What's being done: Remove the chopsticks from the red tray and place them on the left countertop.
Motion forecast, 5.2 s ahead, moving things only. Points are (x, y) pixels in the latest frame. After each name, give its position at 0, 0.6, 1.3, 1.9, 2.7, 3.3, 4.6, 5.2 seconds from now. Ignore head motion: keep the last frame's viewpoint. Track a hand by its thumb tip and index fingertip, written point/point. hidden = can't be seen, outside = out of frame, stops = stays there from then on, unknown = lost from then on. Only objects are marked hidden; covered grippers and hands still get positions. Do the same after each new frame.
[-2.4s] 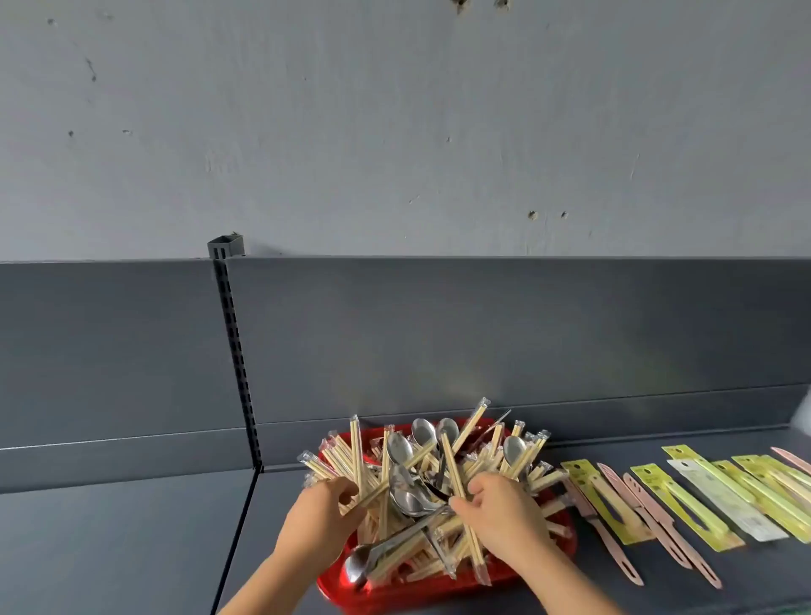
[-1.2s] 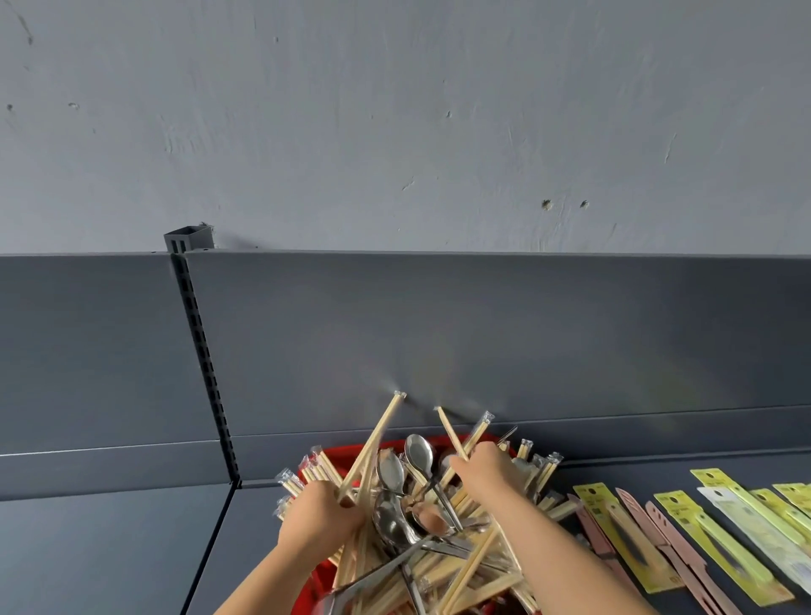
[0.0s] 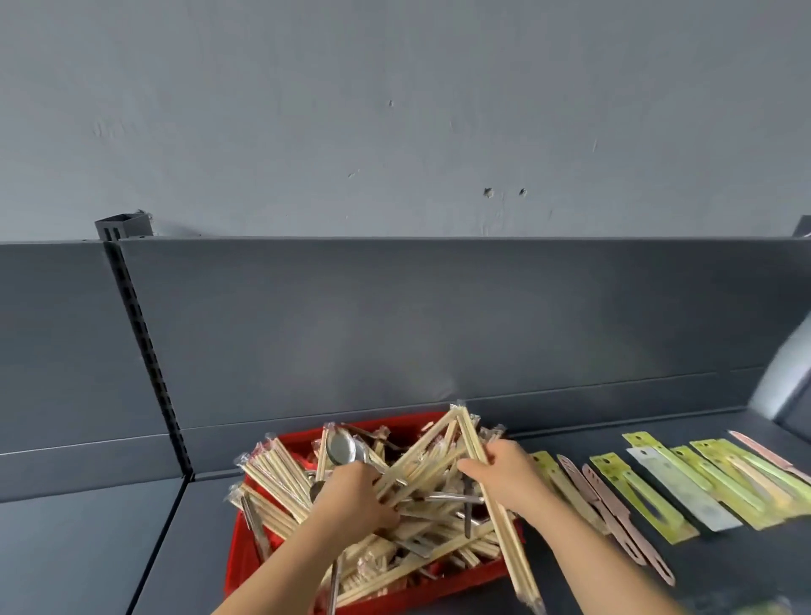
bunch of wrapped wooden chopsticks: (387, 482) (412, 499) (418, 510) (414, 479) outside outside outside hidden
bunch of wrapped wooden chopsticks: (494, 501) (534, 524) (529, 490) (465, 446) outside outside outside hidden
left hand: (395, 516)/(375, 502) (419, 505)/(396, 530) (435, 545)/(407, 544) (445, 485)/(425, 487) outside outside outside outside
right hand: (456, 460)/(474, 474) (506, 496)/(513, 502) (504, 465)/(504, 476) (443, 420)/(443, 435) (1, 434)/(55, 445) outside outside outside

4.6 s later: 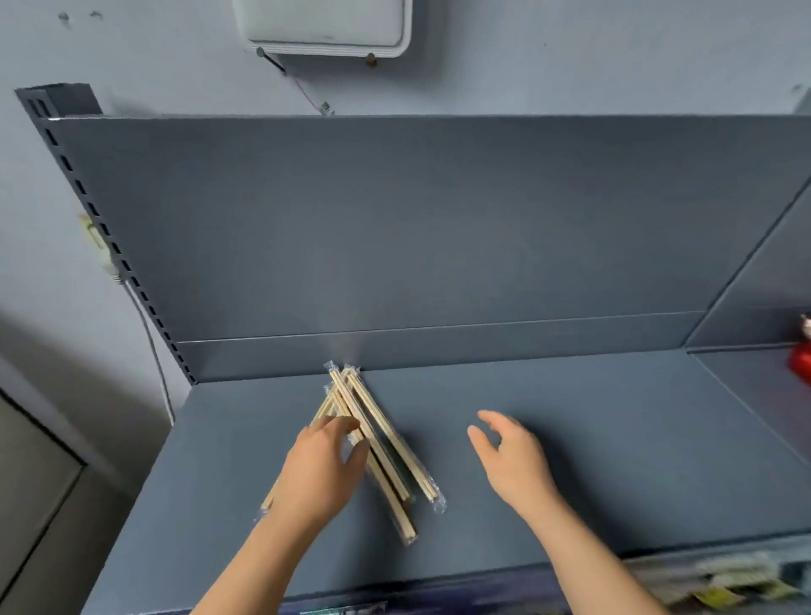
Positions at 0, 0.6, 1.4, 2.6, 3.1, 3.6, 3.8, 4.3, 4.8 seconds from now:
left hand: (365, 434)/(361, 418) (699, 460)/(696, 448) outside outside outside outside outside outside outside
right hand: (473, 427)/(478, 410) outside outside outside outside outside outside outside outside

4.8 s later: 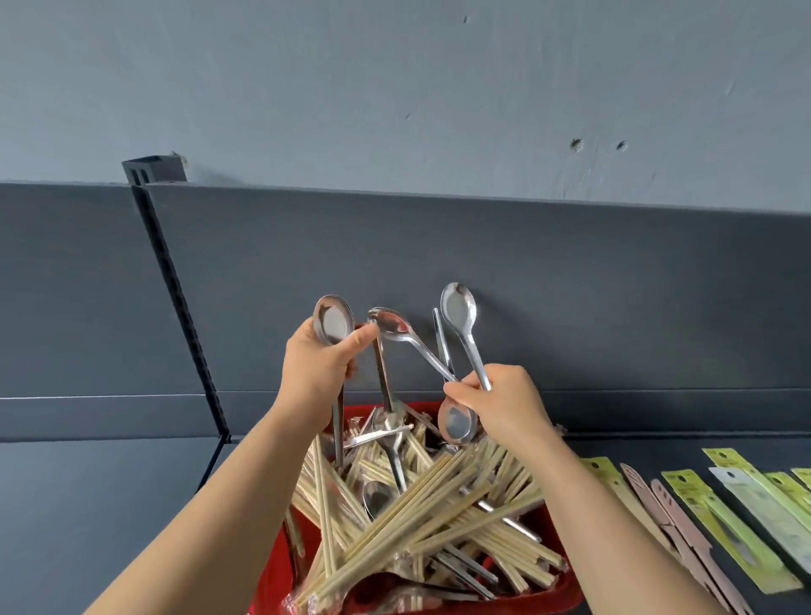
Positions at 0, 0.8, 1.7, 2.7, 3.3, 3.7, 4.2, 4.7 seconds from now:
bunch of metal spoons: (348, 374) outside outside (79, 528) stops
bunch of metal spoons: (454, 355) (131, 474) stops
bunch of wrapped wooden chopsticks: hidden hidden hidden (394, 514) (424, 500) (419, 444) (395, 468) (320, 442)
bunch of wrapped wooden chopsticks: hidden hidden hidden (472, 529) (491, 492) (524, 450) (477, 487) (451, 434)
left hand: (376, 325)/(351, 337) (29, 448)/outside (40, 462)/(32, 459) (425, 507)/(408, 490) (455, 521)/(427, 490) (431, 439)/(420, 461) (424, 484)/(404, 488) (360, 407)/(337, 433)
right hand: (446, 385)/(457, 400) (118, 503)/(126, 518) (137, 487)/(155, 501) (503, 487)/(509, 474) (525, 483)/(518, 480) (558, 467)/(556, 470) (453, 481)/(495, 501) (453, 406)/(456, 420)

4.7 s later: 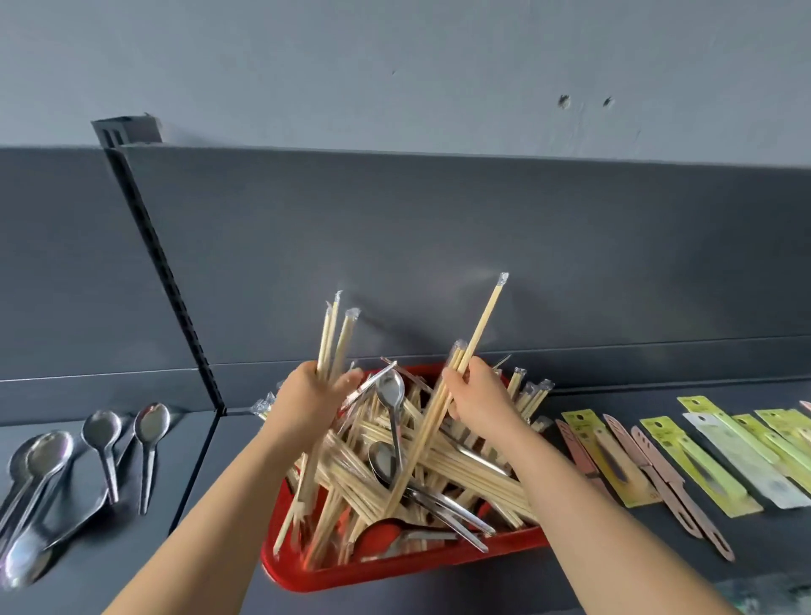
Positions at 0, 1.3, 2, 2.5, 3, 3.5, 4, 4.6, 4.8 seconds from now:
bunch of wrapped wooden chopsticks: (319, 406) (242, 472) (233, 394) outside outside outside outside outside outside
bunch of wrapped wooden chopsticks: (446, 393) (348, 439) (326, 330) (70, 340) outside outside outside outside outside
left hand: (356, 370)/(335, 396) (273, 432)/(264, 465) (246, 356)/(251, 387) outside outside outside outside outside outside
right hand: (447, 366)/(450, 379) (318, 428)/(343, 422) (305, 314)/(324, 332) (34, 309)/(65, 330) outside outside outside outside outside

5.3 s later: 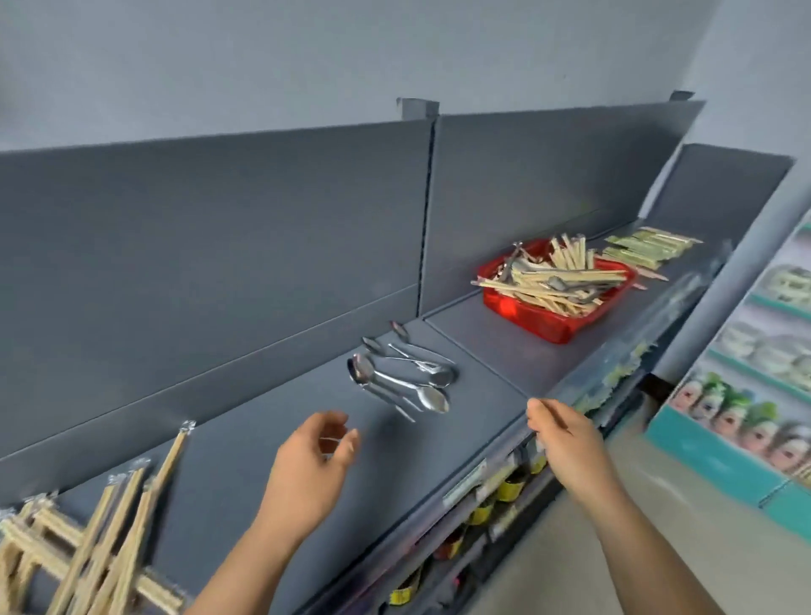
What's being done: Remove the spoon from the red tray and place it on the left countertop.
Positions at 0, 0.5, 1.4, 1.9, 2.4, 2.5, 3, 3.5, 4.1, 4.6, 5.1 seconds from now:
bunch of wrapped wooden chopsticks: hidden (565, 278) (533, 284) (549, 259) (549, 261) (548, 262) (556, 253) (567, 253) (566, 242) (554, 195) (446, 338)
bunch of wrapped wooden chopsticks: hidden hidden hidden (574, 281) (563, 284) (560, 281) (556, 273) (565, 265) (574, 263) (529, 244) (397, 338)
left hand: (352, 432)/(350, 420) (547, 323)/(544, 322) (536, 295)/(527, 291) (530, 271)/(538, 272) (544, 280)/(535, 275) (543, 284)/(534, 276) (544, 272)/(543, 271) (554, 269)/(550, 269) (553, 258)/(550, 258) (536, 212)/(533, 233) (411, 344)/(423, 369)
right hand: (529, 401)/(519, 406) (687, 325)/(672, 333) (567, 272)/(559, 268) (564, 255)/(572, 261) (578, 277)/(561, 265) (576, 278)/(560, 266) (575, 263)/(568, 266) (584, 257)/(586, 265) (595, 247)/(593, 253) (565, 224)/(565, 233) (448, 313)/(450, 326)

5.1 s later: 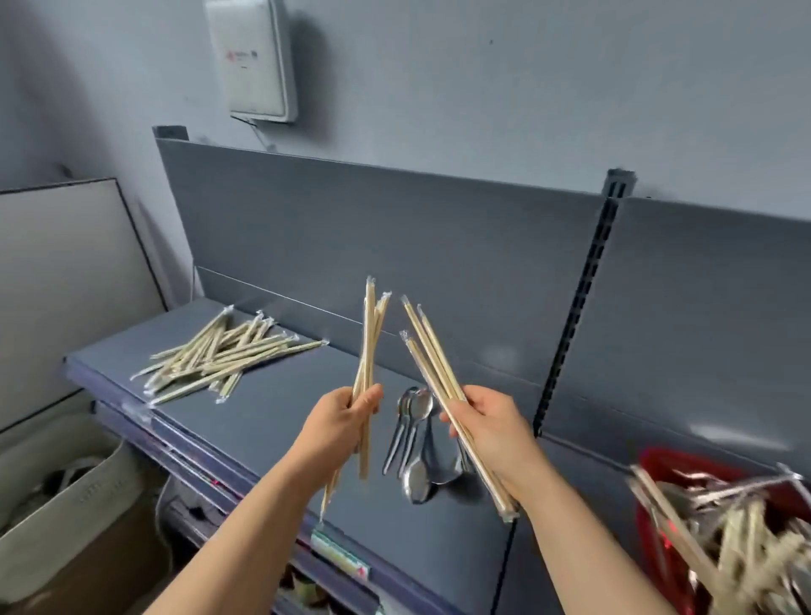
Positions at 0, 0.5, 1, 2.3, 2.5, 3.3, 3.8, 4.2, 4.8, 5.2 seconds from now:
bunch of wrapped wooden chopsticks: (364, 387) (149, 362) (166, 325) (156, 311) hidden hidden hidden hidden hidden hidden
bunch of wrapped wooden chopsticks: (456, 406) (299, 385) (267, 365) (281, 369) (281, 369) hidden hidden hidden hidden hidden
left hand: (377, 382)/(373, 413) (192, 365)/(170, 384) (190, 332)/(174, 338) (260, 364)/(267, 363) (315, 407)/(320, 408) (710, 563)/(716, 568) outside/(794, 607) (779, 561)/(786, 572) outside (774, 548)/(796, 522)
right hand: (451, 402)/(441, 414) (266, 369)/(254, 374) (236, 339)/(237, 334) (321, 474)/(337, 470) outside outside outside outside outside outside

